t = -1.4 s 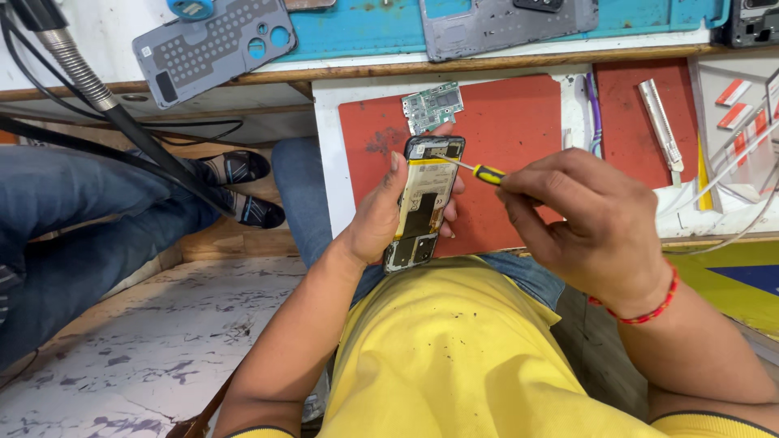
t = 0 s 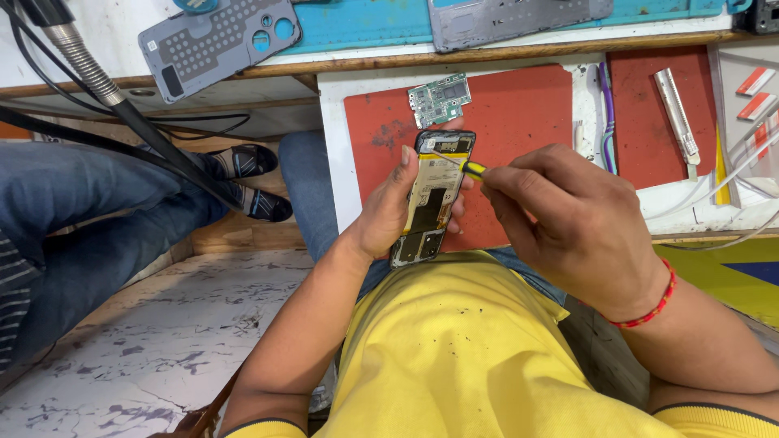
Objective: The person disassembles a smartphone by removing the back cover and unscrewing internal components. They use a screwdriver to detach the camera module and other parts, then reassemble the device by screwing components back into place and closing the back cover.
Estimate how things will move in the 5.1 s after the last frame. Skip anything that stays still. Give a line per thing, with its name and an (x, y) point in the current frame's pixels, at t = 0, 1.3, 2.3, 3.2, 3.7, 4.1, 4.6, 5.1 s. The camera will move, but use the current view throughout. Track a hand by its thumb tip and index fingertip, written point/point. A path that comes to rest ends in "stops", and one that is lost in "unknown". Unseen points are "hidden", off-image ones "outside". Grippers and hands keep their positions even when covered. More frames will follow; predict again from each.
black smartphone with exposed battery: (431, 197) (428, 196) (483, 167) (408, 189) (408, 177) (423, 185) (444, 156) (471, 190)
yellow and black screwdriver: (484, 174) (557, 146) stops
left hand: (399, 147)/(455, 122) (430, 176)/(457, 137) (488, 175)/(535, 118) (381, 150)/(436, 141) (316, 150)/(397, 139) (392, 189)/(410, 141) (454, 170)/(428, 120) (477, 198)/(482, 145)
right hand: (496, 192)/(492, 179) (552, 156)/(559, 150) (554, 145)/(524, 127) unknown

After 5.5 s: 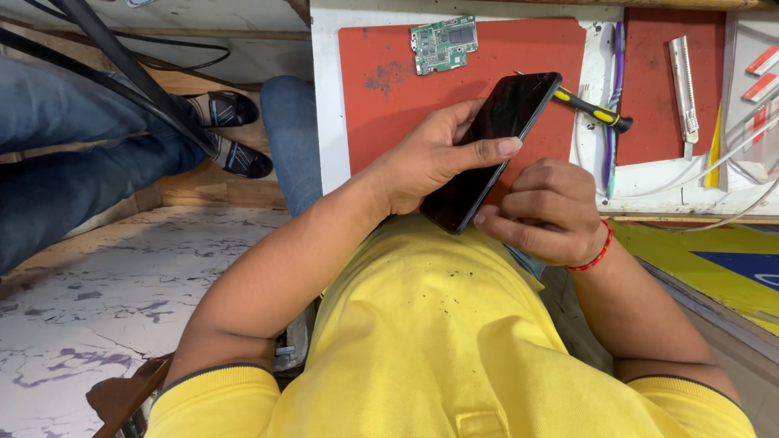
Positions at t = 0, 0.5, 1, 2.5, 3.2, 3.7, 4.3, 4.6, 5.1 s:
black smartphone with exposed battery: (489, 148) (492, 150) (488, 151) (445, 6) hidden hidden (480, 144) stops
left hand: (511, 145)/(512, 126) (519, 153)/(514, 130) (515, 155)/(511, 128) (498, 20)/outside unknown
right hand: (476, 213)/(485, 215) (477, 217)/(483, 220) (477, 220)/(480, 219) (488, 101)/(497, 71) outside outside (473, 209)/(476, 215) (464, 202)/(469, 202) (473, 199)/(466, 204)

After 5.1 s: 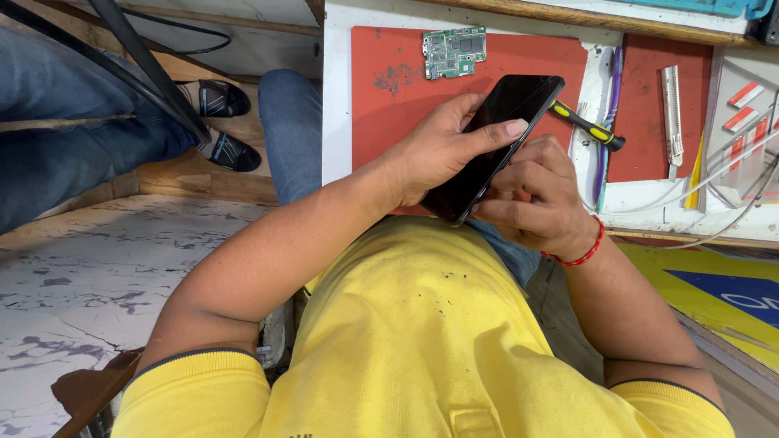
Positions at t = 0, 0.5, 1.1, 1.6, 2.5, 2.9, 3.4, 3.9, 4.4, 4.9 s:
black smartphone with exposed battery: (492, 151) (490, 152) (489, 153) (485, 158) (495, 150) (502, 143) (517, 148) (525, 132) (500, 124) (503, 116)
left hand: (518, 125)/(508, 115) (515, 126)/(504, 115) (514, 128)/(508, 119) (507, 133)/(503, 117) (524, 157)/(511, 115) (516, 164)/(546, 112) (532, 207)/(565, 114) (516, 204)/(556, 92) (476, 150)/(548, 84) (475, 122)/(540, 74)
right hand: (481, 204)/(477, 208) (481, 205)/(472, 215) (487, 210)/(474, 209) (486, 184)/(493, 176) (527, 125)/(565, 107) (534, 136)/(573, 112) (545, 157)/(567, 129) (520, 130)/(590, 99) (512, 134)/(554, 99) (538, 127)/(558, 106)

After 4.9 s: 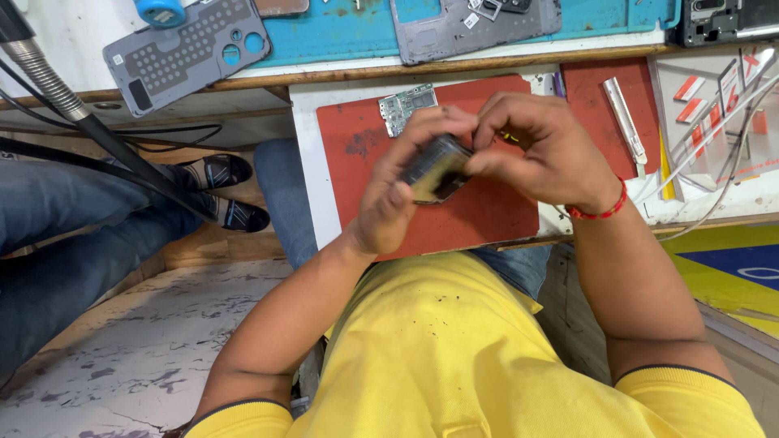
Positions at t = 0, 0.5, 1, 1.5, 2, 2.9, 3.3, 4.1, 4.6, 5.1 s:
black smartphone with exposed battery: (435, 170) (436, 169) (446, 165) (456, 165) (452, 142) (434, 136) (438, 146) (408, 157) (370, 146) (373, 149)
yellow and black screwdriver: (511, 137) (511, 137) (511, 137) (511, 137) (511, 137) (511, 137) (511, 137) (511, 137) (522, 150) (465, 237)
left hand: (394, 194)/(454, 132) (416, 202)/(428, 121) (478, 212)/(438, 135) (491, 211)/(457, 133) (482, 181)/(440, 104) (460, 151)/(414, 83) (452, 159)/(411, 92) (408, 181)/(356, 104) (298, 150)/(358, 107) (296, 147)/(369, 108)
right hand: (473, 169)/(488, 146) (435, 220)/(454, 138) (476, 207)/(466, 174) (471, 210)/(477, 175) (472, 179)/(475, 154) (474, 185)/(470, 162) (480, 194)/(478, 168) (461, 215)/(458, 188) (533, 161)/(541, 151) (470, 241)/(474, 231)

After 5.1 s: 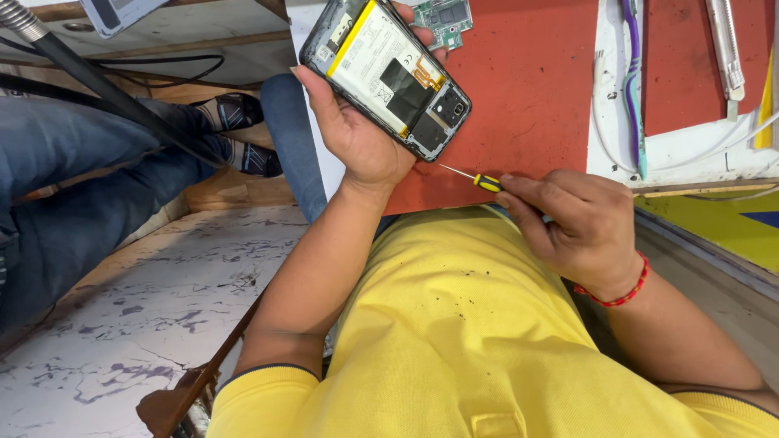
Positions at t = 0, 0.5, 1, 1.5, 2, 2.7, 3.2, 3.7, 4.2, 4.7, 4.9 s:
black smartphone with exposed battery: (386, 75) (385, 74) (390, 77) (396, 77) (394, 73) (399, 71) (398, 70) (397, 70) (397, 71) (500, 86) (530, 40)
yellow and black screwdriver: (499, 186) (482, 183) (474, 178) (474, 174) (485, 167) (494, 174) (489, 171) (487, 174) (518, 153) (587, 85) (587, 85)
left hand: (291, 72)/(381, 17) (293, 75)/(380, 18) (303, 68)/(390, 18) (316, 65)/(396, 19) (315, 56)/(395, 16) (320, 56)/(399, 14) (316, 53)/(396, 12) (318, 55)/(396, 11) (317, 53)/(383, 0) outside outside
right hand: (502, 194)/(508, 181) (480, 192)/(489, 185) (498, 201)/(477, 172) (505, 204)/(492, 184) (499, 192)/(507, 180) (506, 192)/(504, 173) (503, 200)/(501, 158) (515, 197)/(512, 183) (545, 169)/(551, 162) (511, 181)/(500, 177) (495, 174)/(475, 173)

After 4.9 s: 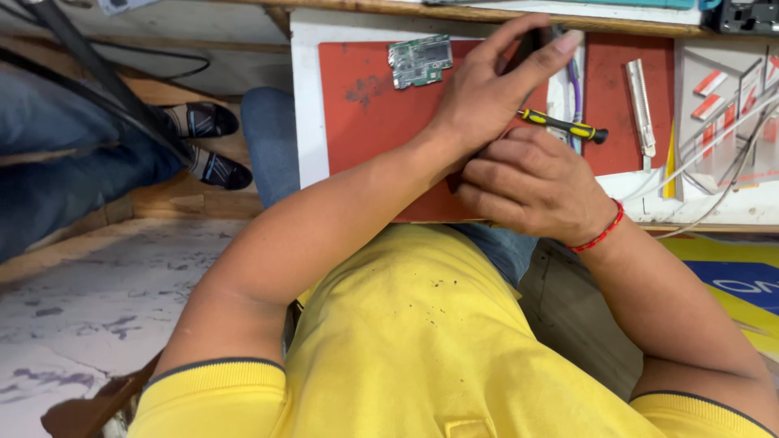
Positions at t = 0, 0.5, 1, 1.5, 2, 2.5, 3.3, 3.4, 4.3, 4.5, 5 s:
black smartphone with exposed battery: (517, 79) (523, 74) (521, 81) (488, 139) (470, 161) (499, 165) (517, 186) (520, 185) (537, 172) (546, 168) (466, 110)
left hand: (563, 48)/(550, 28) (568, 67)/(547, 32) (570, 72)/(545, 38) (523, 75)/(513, 81) (485, 124)/(461, 152) (460, 191)/(506, 124) (477, 225)/(532, 147) (478, 226)/(533, 147) (509, 206)/(555, 137) (526, 195)/(563, 131) (401, 122)/(502, 89)
right hand: (478, 190)/(462, 186) (472, 184)/(456, 180) (456, 194)/(446, 191) (453, 231)/(447, 226) (426, 266)/(444, 239) (461, 208)/(559, 144) (532, 194)/(579, 168) (531, 194)/(580, 168) (539, 197)/(598, 162) (546, 177)/(602, 149) (534, 155)/(554, 138)

